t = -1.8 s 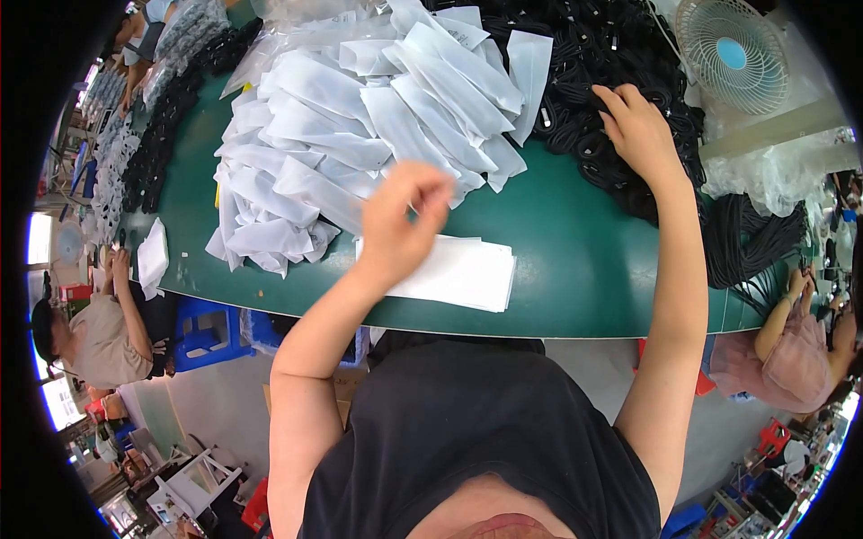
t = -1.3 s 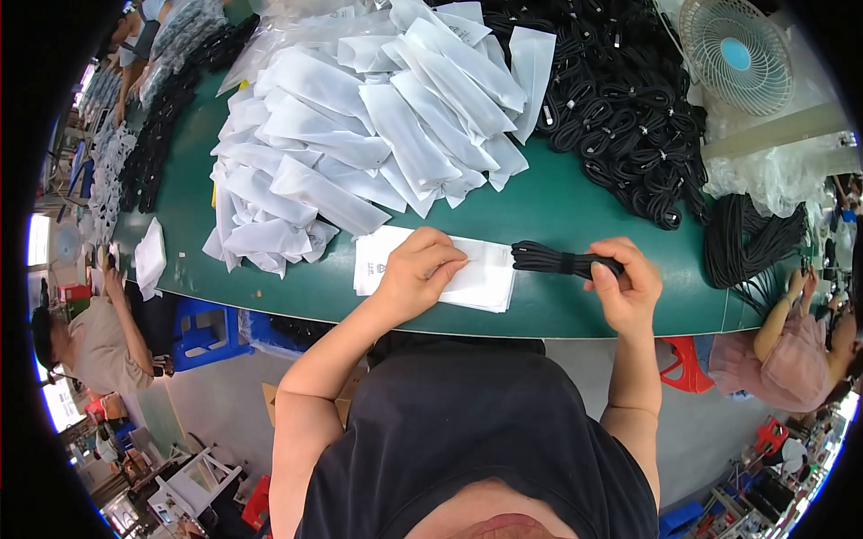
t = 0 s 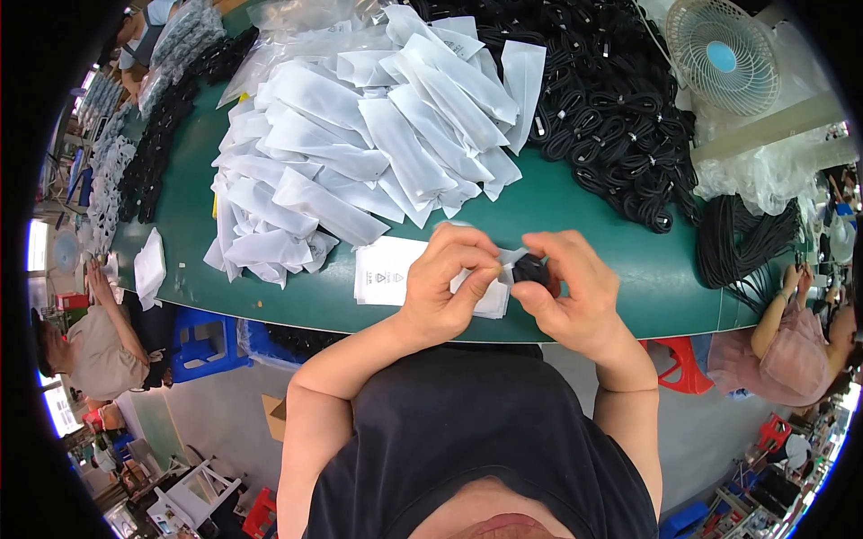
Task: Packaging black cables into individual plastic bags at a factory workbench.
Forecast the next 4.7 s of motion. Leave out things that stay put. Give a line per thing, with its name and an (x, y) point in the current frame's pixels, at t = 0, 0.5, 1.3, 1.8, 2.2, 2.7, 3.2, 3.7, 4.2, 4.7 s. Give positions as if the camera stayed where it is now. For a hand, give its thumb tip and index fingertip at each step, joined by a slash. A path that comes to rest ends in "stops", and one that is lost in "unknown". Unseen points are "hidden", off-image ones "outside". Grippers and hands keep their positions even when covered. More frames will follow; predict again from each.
frosted white plastic bag: (502, 264) (487, 173) stops
coiled black cable: hidden (565, 119) (537, 278) (506, 298) (513, 291) (520, 258) (521, 263) (528, 265) (529, 268) hidden
frosted white plastic bag: hidden (459, 280) (468, 284) (459, 285) (400, 246) (454, 255) (459, 267) (459, 284) (484, 269) (535, 172)
left hand: (492, 272)/(489, 269) (449, 169)/(449, 162) (464, 277)/(463, 271) (467, 271)/(468, 267) (484, 268)/(480, 265) (462, 231)/(461, 235) (468, 241)/(467, 243) (473, 242)/(472, 244) (507, 259)/(504, 259) (522, 122)/(523, 129)
right hand: (514, 270)/(533, 237) (539, 144)/(544, 113) (564, 311)/(571, 287) (537, 328)/(527, 320) (536, 316)/(523, 292) (555, 306)/(536, 278) (556, 283)/(548, 243) (554, 290)/(540, 256) (549, 291)/(525, 261) (590, 135)/(577, 111)

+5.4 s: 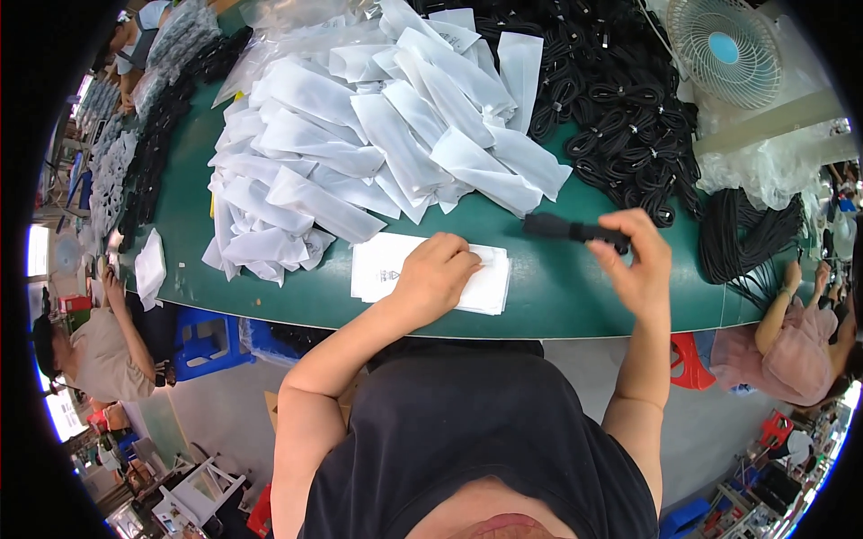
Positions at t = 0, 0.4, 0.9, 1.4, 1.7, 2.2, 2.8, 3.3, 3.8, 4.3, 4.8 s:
coiled black cable: (577, 232) (553, 273) (529, 284) (522, 286) (519, 284) (544, 222) hidden hidden hidden hidden hidden
frosted white plastic bag: (475, 279) (474, 277) (468, 275) (467, 276) (478, 277) (529, 209) (521, 137) (529, 76) stops
coiled black cable: hidden hidden hidden hidden hidden (577, 100) (608, 119) (587, 159) (527, 246) (546, 281) hidden
frosted white plastic bag: hidden hidden hidden hidden hidden (453, 284) (453, 284) (453, 284) (453, 284) (473, 277) (469, 283)
left hand: (477, 274)/(476, 262) (476, 271)/(476, 264) (467, 266)/(467, 261) (464, 266)/(464, 262) (479, 271)/(479, 269) (537, 205)/(535, 210) (517, 85)/(526, 96) (492, 90)/(482, 81) (483, 243)/(490, 214) (480, 279)/(477, 268) (475, 277)/(475, 273)
right hand: (592, 243)/(605, 219) (571, 290)/(585, 271) (547, 307)/(545, 304) (538, 305)/(537, 300) (529, 306)/(525, 294) (574, 127)/(556, 101) (597, 134)/(605, 114) (579, 181)/(598, 150) (538, 272)/(540, 241) (558, 301)/(562, 269) unknown

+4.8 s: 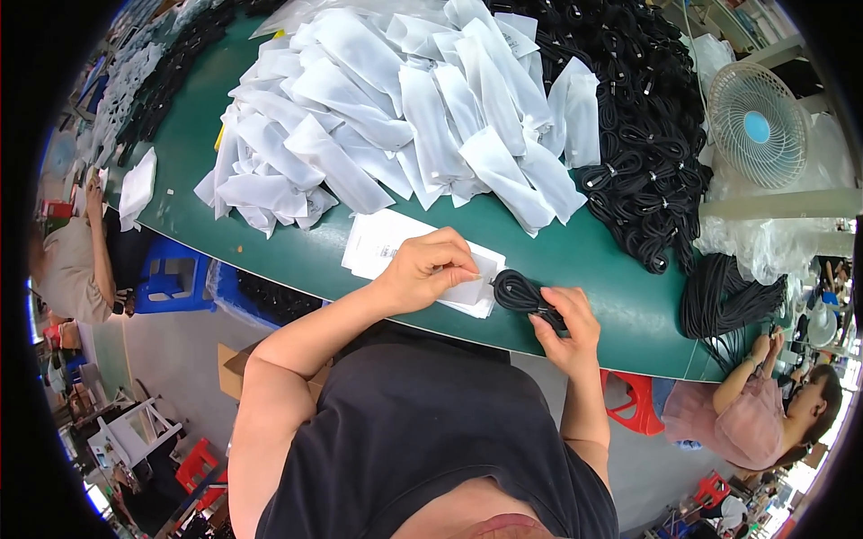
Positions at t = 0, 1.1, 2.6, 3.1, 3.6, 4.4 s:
frosted white plastic bag: (467, 280) (584, 169) (559, 99) (559, 99) (559, 99) hidden
coiled black cable: hidden (629, 152) (511, 297) (540, 299) hidden hidden
frosted white plastic bag: hidden (455, 277) (469, 281) (504, 305) (566, 127) (573, 141)
coiled black cable: hidden hidden hidden hidden (613, 209) (535, 287)
frosted white plastic bag: hidden hidden hidden hidden (450, 274) (470, 279)
left hand: (469, 277)/(471, 272) (553, 129)/(560, 131) (471, 282)/(473, 277) (512, 295)/(513, 288) (549, 99)/(547, 90) (465, 274)/(469, 267)

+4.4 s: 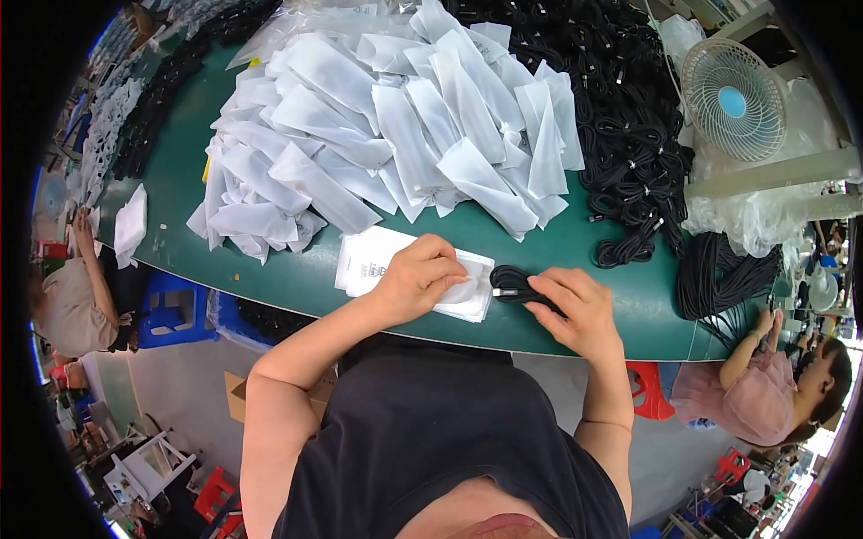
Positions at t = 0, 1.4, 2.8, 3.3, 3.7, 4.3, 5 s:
coiled black cable: (526, 287) (487, 289) hidden hidden hidden hidden hidden
frosted white plastic bag: (461, 286) (457, 287) (558, 272) (527, 136) stops
coiled black cable: hidden hidden (617, 207) (600, 220) (547, 281) (518, 321) (519, 311)
frosted white plastic bag: hidden hidden (410, 258) (410, 258) (462, 286) (456, 292) (459, 284)
left hand: (457, 281)/(459, 274) (460, 284)/(460, 277) (556, 262)/(551, 261) (454, 223)/(458, 204) (458, 276)/(462, 270) (460, 283)/(462, 279) (463, 276)/(462, 272)
right hand: (532, 304)/(535, 282) (514, 310)/(505, 293) (597, 219)/(598, 196) (592, 231)/(593, 201) (561, 313)/(583, 288) (536, 354)/(546, 340) (536, 351)/(546, 344)

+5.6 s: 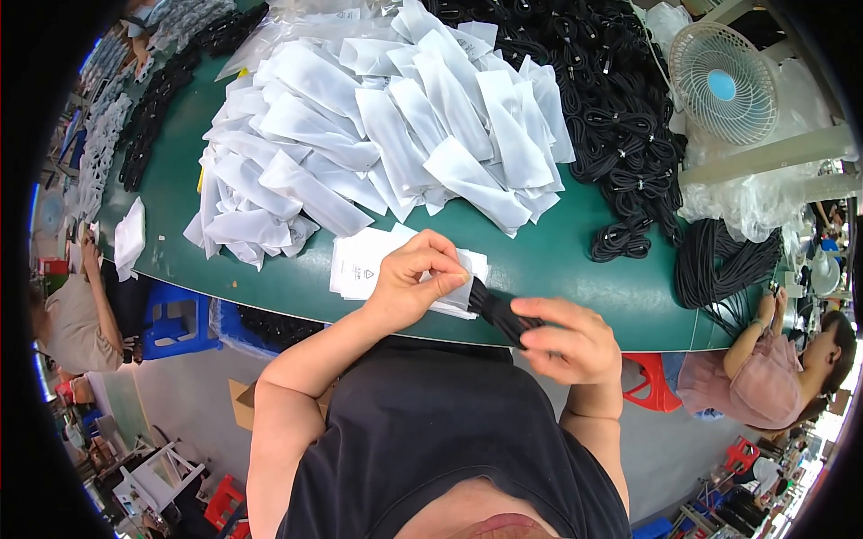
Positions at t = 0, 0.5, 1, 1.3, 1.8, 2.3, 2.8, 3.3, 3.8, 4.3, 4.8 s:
coiled black cable: (504, 314) (512, 281) (530, 256) (542, 244) (528, 260) (497, 264) (506, 250) (500, 243) (498, 282) (488, 308) (548, 269)
frosted white plastic bag: (454, 280) (453, 233) (434, 248) (425, 234) (407, 262) (406, 265) (403, 272) (403, 258) (417, 268) (441, 272) (517, 273)
left hand: (461, 280)/(460, 276) (460, 275)/(461, 269) (433, 233)/(434, 231) (420, 244)/(417, 239) (404, 277)/(416, 251) (404, 270)/(404, 244) unknown
right hand: (523, 341)/(526, 330) (519, 330)/(529, 310) (558, 299)/(601, 261) (577, 282)/(614, 254) (549, 286)/(577, 261) (500, 295)/(519, 278) (427, 265)/(436, 256) (514, 274)/(524, 243) (518, 316)/(522, 294) (498, 333)/(492, 313) (608, 198)/(610, 171)

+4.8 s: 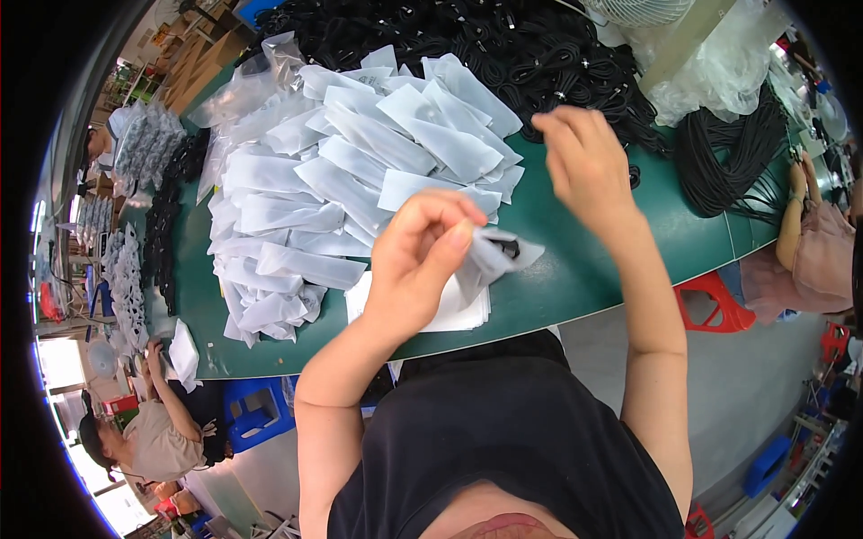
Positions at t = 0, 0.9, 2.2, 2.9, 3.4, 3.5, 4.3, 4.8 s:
frosted white plastic bag: (491, 261) (468, 156) stops
coiled black cable: hidden (522, 236) (495, 293) hidden hidden hidden hidden hidden
frosted white plastic bag: (452, 313) (417, 302) (448, 259) (441, 170) (422, 148) stops
coiled black cable: hidden hidden hidden (608, 100) (529, 241) (518, 260) (510, 284) (492, 296)
frosted white plastic bag: hidden hidden hidden (418, 298) (418, 298) (413, 298) (431, 298) (436, 292)
left hand: (463, 234)/(461, 230) (462, 300)/(458, 287) (463, 301)/(457, 294) (404, 138)/(406, 139) (451, 291)/(449, 275) (461, 302)/(459, 290) (450, 301)/(446, 296) (446, 297)/(442, 293)
right hand: (557, 147)/(541, 121) (532, 245)/(524, 219) (484, 332)/(465, 289) (610, 115)/(591, 93) (556, 252)/(551, 225) (543, 276)/(539, 250) (544, 275)/(530, 277) (521, 286)/(512, 290)

